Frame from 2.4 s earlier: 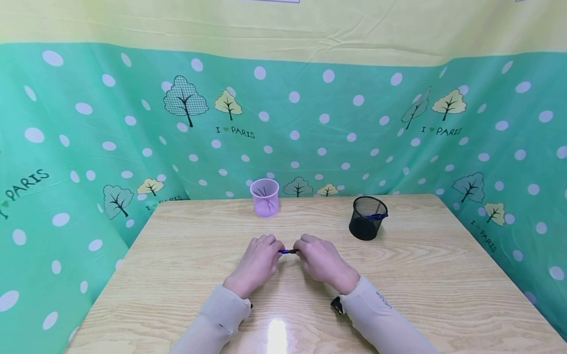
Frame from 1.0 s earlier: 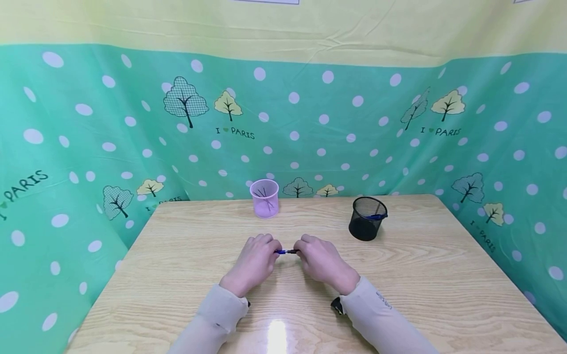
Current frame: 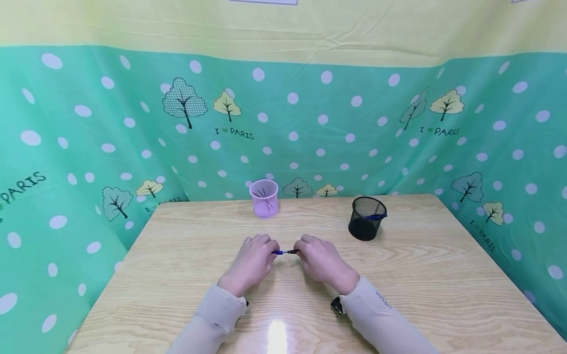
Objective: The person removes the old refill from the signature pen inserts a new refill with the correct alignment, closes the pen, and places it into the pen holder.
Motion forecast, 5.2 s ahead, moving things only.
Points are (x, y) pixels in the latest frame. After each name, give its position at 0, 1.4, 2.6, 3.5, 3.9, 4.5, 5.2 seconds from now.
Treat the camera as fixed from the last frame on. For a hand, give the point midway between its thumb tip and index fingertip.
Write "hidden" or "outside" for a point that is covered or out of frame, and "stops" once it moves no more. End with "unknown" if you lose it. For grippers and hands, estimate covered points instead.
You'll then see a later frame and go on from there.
blue pen barrel: (277, 253) (271, 252) (264, 250) stops
left hand: (273, 255) (267, 256) (260, 254) (256, 253) stops

